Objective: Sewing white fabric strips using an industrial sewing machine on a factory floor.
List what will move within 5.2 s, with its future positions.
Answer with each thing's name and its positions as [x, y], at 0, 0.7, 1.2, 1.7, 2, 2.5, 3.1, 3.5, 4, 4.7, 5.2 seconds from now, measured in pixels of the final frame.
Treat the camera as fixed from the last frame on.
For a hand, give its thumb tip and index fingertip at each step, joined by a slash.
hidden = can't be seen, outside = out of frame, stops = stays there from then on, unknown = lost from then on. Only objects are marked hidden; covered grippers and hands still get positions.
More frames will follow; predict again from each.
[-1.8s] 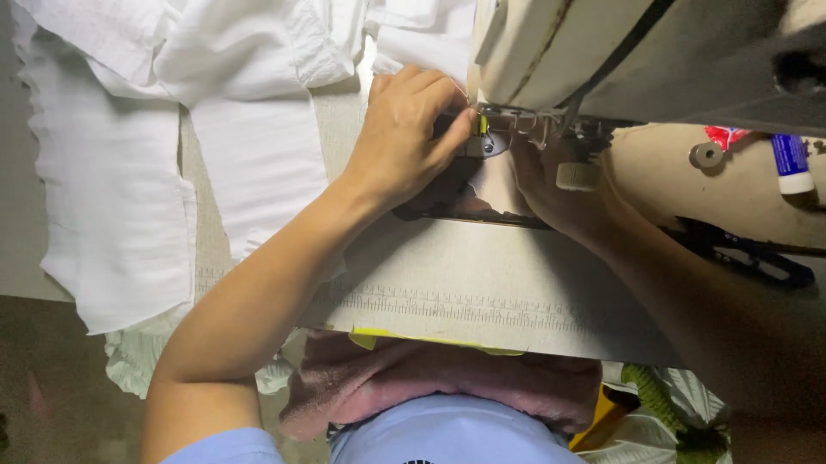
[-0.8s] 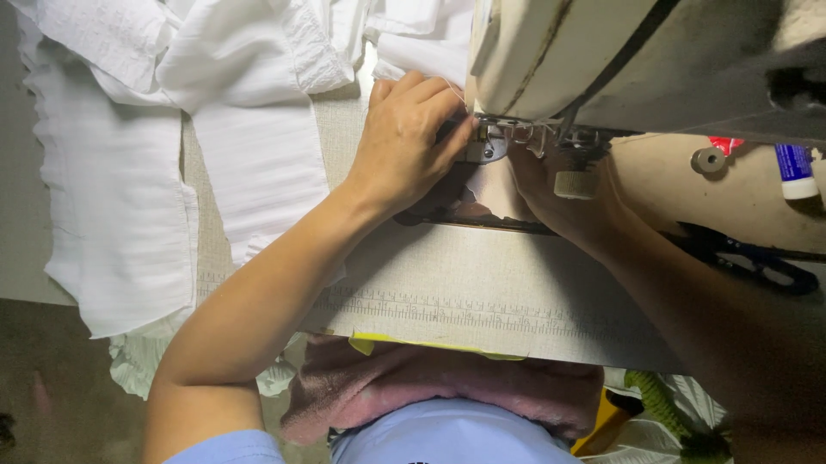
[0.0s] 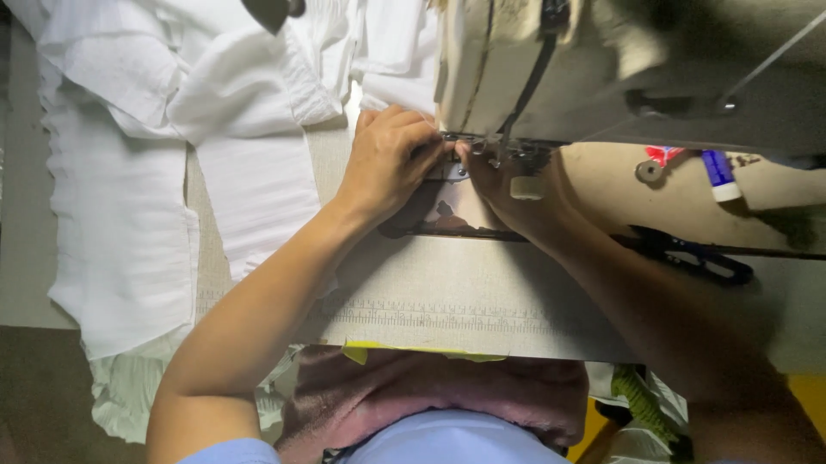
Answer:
white fabric strip: [258, 200] [258, 200] [258, 200] [258, 200] [246, 190] [251, 218] [296, 270] stops
crumpled white fabric strip: [394, 67] [394, 67] [394, 67] [394, 67] [394, 67] [394, 67] [378, 45] [369, 34] stops
left hand: [447, 147]/[435, 151] [446, 149]/[438, 147] [447, 149]/[446, 146] [466, 220]/[453, 225] [343, 91]/[352, 78] [362, 261]/[344, 220] [438, 69]/[445, 61] [413, 54]/[414, 50] [426, 36]/[417, 34] [451, 87]/[408, 6] [449, 86]/[421, 20]
right hand: [461, 141]/[482, 145] [499, 143]/[521, 164] [520, 246]/[535, 255] [494, 232]/[501, 224] [460, 217]/[450, 179] [441, 224]/[442, 211] [448, 224]/[448, 216] [413, 248]/[423, 250] [419, 249]/[421, 244] stops

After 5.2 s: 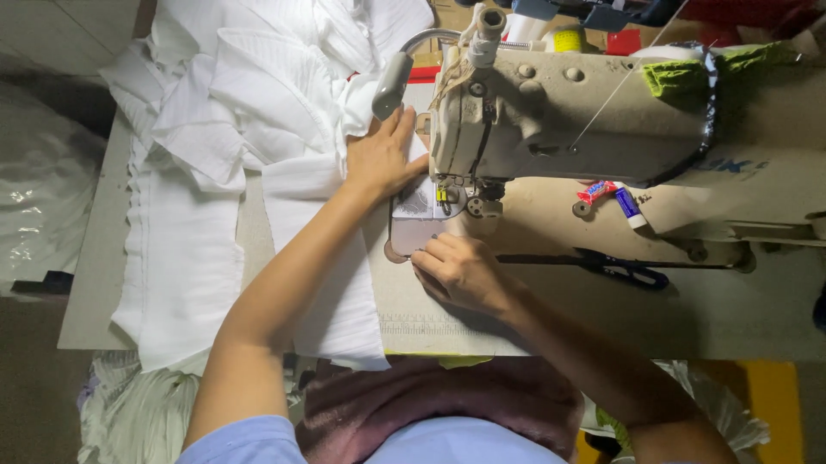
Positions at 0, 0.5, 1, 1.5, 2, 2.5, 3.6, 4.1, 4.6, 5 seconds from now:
white fabric strip: [338, 264] [331, 285] [350, 288] [377, 279] [383, 291] [389, 287] [403, 298] [397, 297] [398, 300] [414, 302]
crumpled white fabric strip: [372, 119] [383, 138] stops
left hand: [433, 152]/[411, 110] [326, 194]/[334, 191] [357, 287]/[351, 258] [416, 248]/[430, 224] [427, 258]/[442, 227] [404, 211]/[403, 196] [421, 256]/[434, 245] [346, 146]/[344, 128] [415, 249]/[414, 236] [429, 252]/[430, 249]
right hand: [418, 267]/[419, 263] [420, 269]/[421, 268] [373, 358]/[362, 326] [429, 359]/[435, 350] [428, 361]/[423, 336] [429, 358]/[427, 333] [432, 327]/[449, 321] [421, 318]/[433, 300] [422, 327]/[430, 305] [437, 272]/[439, 265]

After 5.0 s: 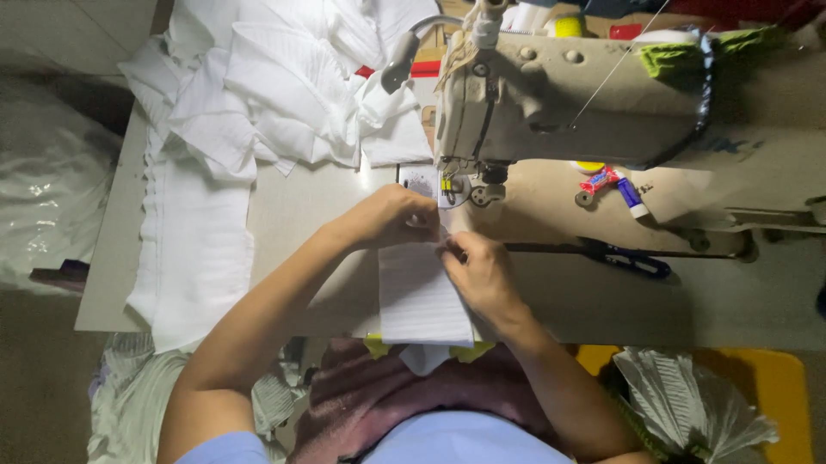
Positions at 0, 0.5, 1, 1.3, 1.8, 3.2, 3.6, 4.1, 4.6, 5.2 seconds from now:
white fabric strip: [419, 284] [421, 278] [423, 269] [417, 265] [415, 255] [414, 244] [410, 246] [412, 241] [413, 233] [412, 217]
left hand: [434, 237]/[435, 234] [437, 216]/[432, 222] [431, 218]/[437, 214] [421, 203]/[422, 193] [424, 182]/[434, 162] [425, 169]/[433, 142] [426, 168]/[439, 146] [426, 161]/[431, 131] [421, 158]/[427, 136] [420, 156]/[426, 128]
right hand: [442, 257]/[444, 251] [452, 252]/[449, 253] [453, 251]/[445, 239] [451, 237]/[446, 205] [449, 218]/[446, 195] [449, 215]/[449, 196] [447, 214]/[448, 195] stops

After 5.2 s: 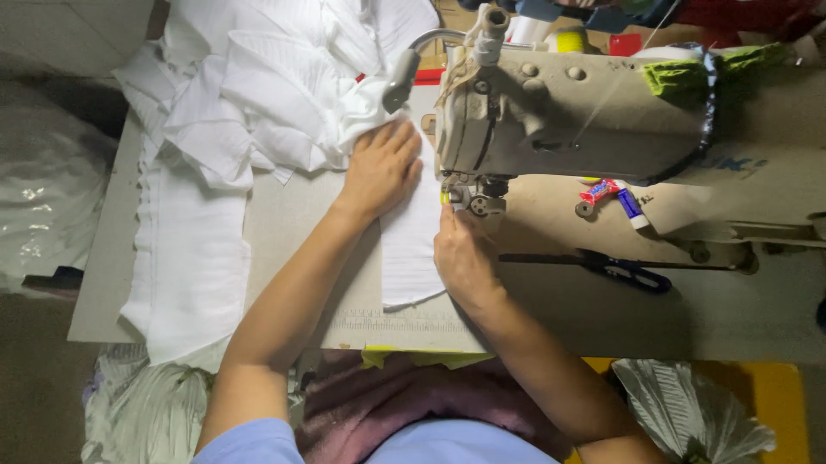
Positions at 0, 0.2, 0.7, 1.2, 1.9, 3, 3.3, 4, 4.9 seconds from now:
white fabric strip: [410, 229] [411, 229] [415, 208] [416, 182] [411, 153] stops
white fabric strip: [188, 264] [188, 264] [188, 264] [188, 264] [200, 263] [402, 314] [404, 288] [409, 305] [414, 300]
left hand: [418, 167]/[425, 139] [426, 181]/[435, 153] [419, 177]/[433, 151] [419, 166]/[423, 141] [208, 292]/[196, 295] [424, 269]/[431, 238] [385, 161]/[376, 166] [438, 267]/[441, 252] [427, 248]/[422, 256]
right hand: [444, 232]/[446, 212] [443, 232]/[446, 212] [443, 229]/[445, 210] [445, 220]/[445, 212] [326, 310]/[329, 313] [431, 333]/[432, 306] [432, 339]/[442, 329] [429, 352]/[432, 341] [445, 282]/[444, 274]

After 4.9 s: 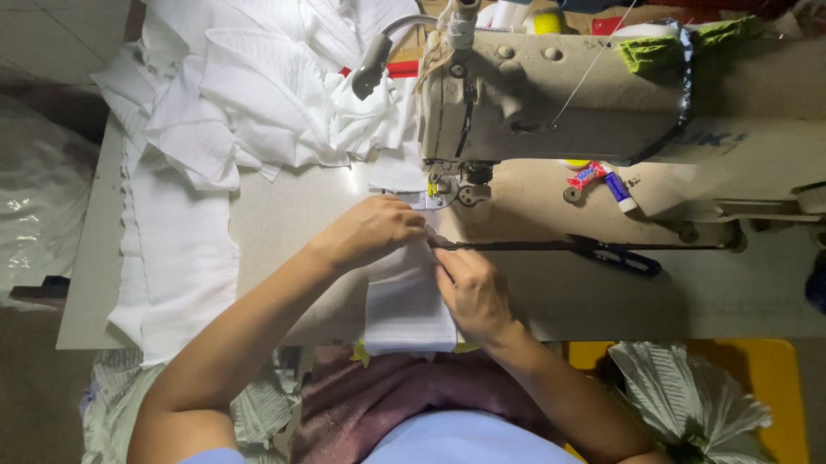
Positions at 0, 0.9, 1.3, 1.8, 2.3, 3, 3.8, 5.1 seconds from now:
white fabric strip: [398, 148] [398, 148] [398, 148] [392, 112] [284, 43] hidden hidden hidden
white fabric strip: [407, 286] [402, 270] [404, 266] [405, 258] [405, 254] [403, 247] [403, 241] [396, 164]
left hand: [417, 233]/[412, 241] [420, 196]/[418, 196] [415, 197]/[415, 191] [394, 161]/[411, 155] [181, 30]/[168, 19] [400, 152]/[399, 129] [414, 160]/[418, 134] [419, 208]/[422, 202]
right hand: [437, 266]/[435, 259] [437, 225]/[436, 199] [437, 224]/[436, 196] [438, 218]/[439, 197] [438, 220]/[437, 195] [436, 219]/[437, 193] [435, 216]/[437, 195] [432, 210]/[434, 191]

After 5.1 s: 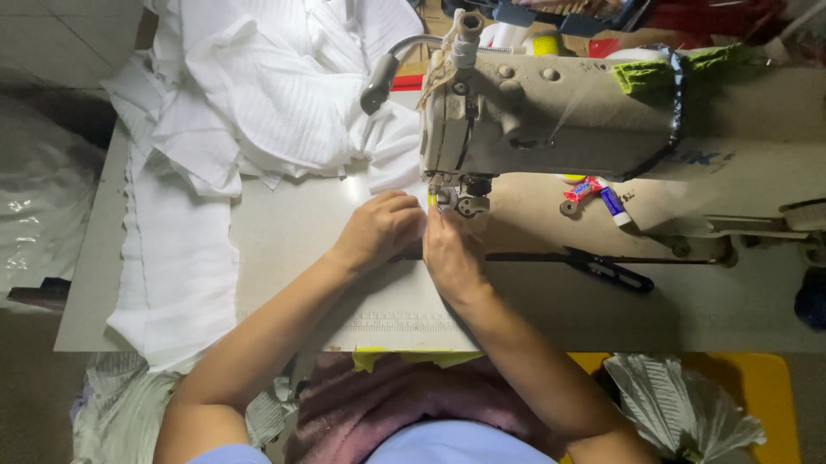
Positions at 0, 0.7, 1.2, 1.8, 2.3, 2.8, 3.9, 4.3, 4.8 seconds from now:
white fabric strip: [398, 180] [396, 160] stops
white fabric strip: [178, 271] [178, 271] [170, 282] [325, 346] [389, 315] [410, 324] [409, 304] [406, 303] [412, 298]
left hand: [419, 223]/[422, 217] [333, 179]/[334, 159] [203, 287]/[192, 292] [345, 284]/[322, 249] [404, 268]/[412, 242] [430, 290]/[447, 259] [424, 251]/[430, 250] [418, 250]/[426, 249] [429, 238]/[421, 244]
right hand: [432, 226]/[434, 207] [437, 234]/[435, 223] [320, 307]/[315, 307] [390, 377]/[397, 389] [412, 398]/[441, 399] [428, 363]/[429, 337] [431, 285]/[441, 272] [434, 269]/[441, 263] [438, 269]/[439, 262]

